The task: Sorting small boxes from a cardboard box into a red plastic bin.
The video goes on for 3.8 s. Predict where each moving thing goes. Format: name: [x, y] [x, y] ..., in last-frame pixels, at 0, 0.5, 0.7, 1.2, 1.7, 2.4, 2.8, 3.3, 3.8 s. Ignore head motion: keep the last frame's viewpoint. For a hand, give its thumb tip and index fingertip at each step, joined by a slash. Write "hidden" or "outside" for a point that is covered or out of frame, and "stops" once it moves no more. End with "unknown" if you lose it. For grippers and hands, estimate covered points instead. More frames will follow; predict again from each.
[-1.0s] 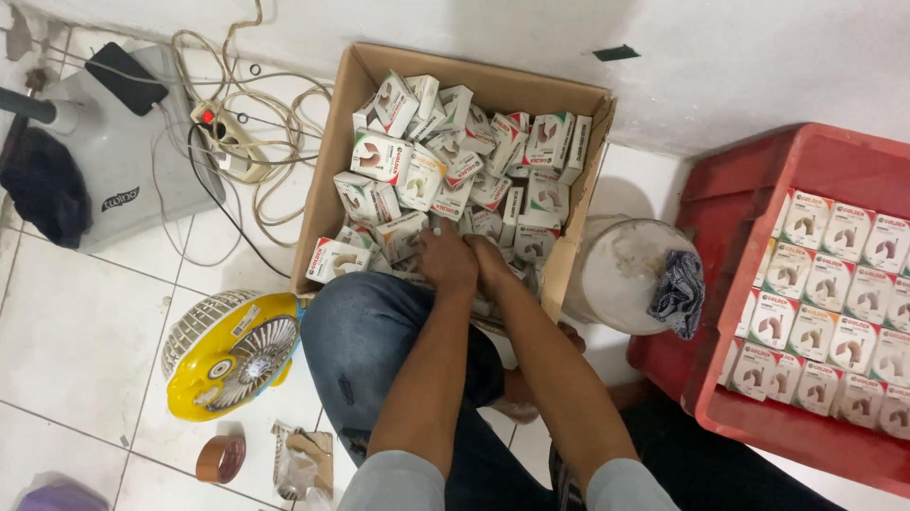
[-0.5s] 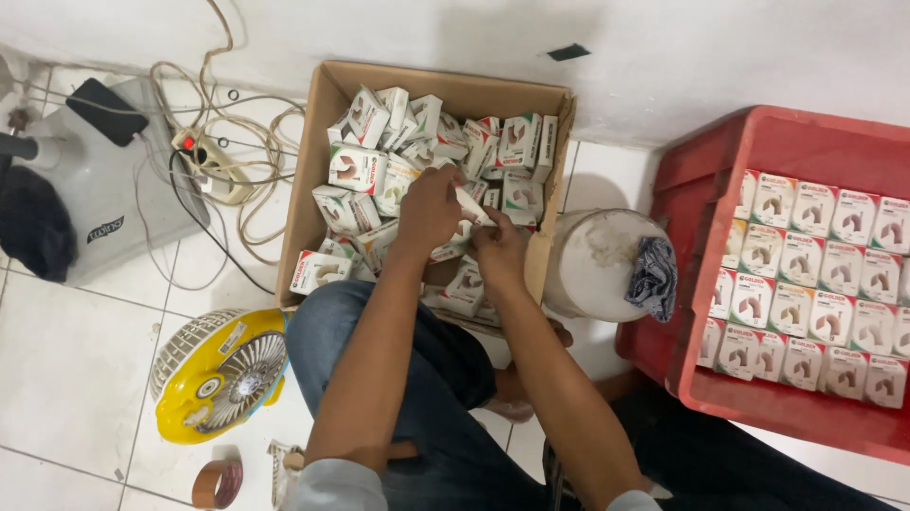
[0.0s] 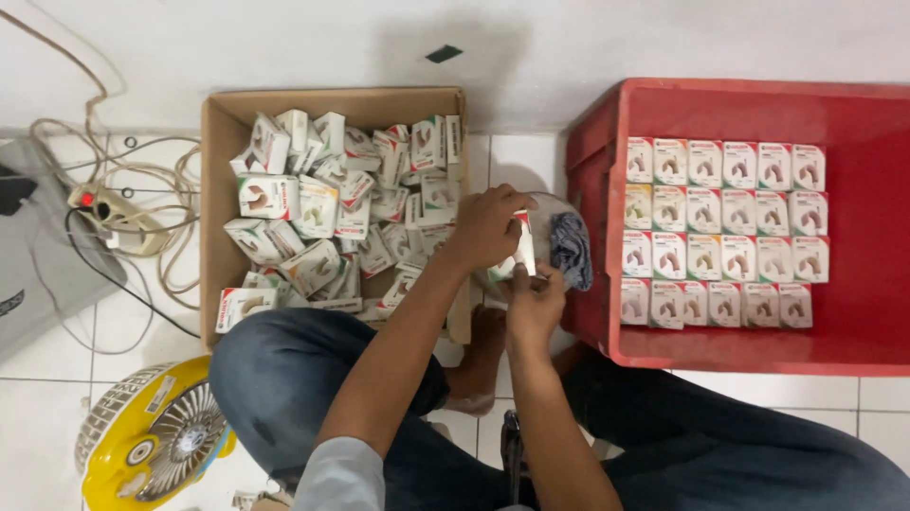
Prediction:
blue and white patterned cloth: [570, 250] [570, 239] [567, 229] [539, 234] [537, 239] [517, 237] [533, 236] [533, 246] [562, 238]
left hand: [517, 221]/[535, 210] [520, 278]/[528, 200] [515, 284]/[517, 210] [527, 282]/[517, 214] [525, 284]/[516, 217] [527, 280]/[508, 206] [519, 281]/[512, 206] [518, 284]/[511, 206] [522, 281]/[518, 219]
right hand: [523, 265]/[534, 264] [567, 252]/[590, 237] [556, 253]/[576, 217] [543, 251]/[530, 223] [546, 253]/[529, 237] [524, 245]/[505, 233] [536, 246]/[523, 232] [535, 258]/[519, 248] [561, 249]/[569, 231]

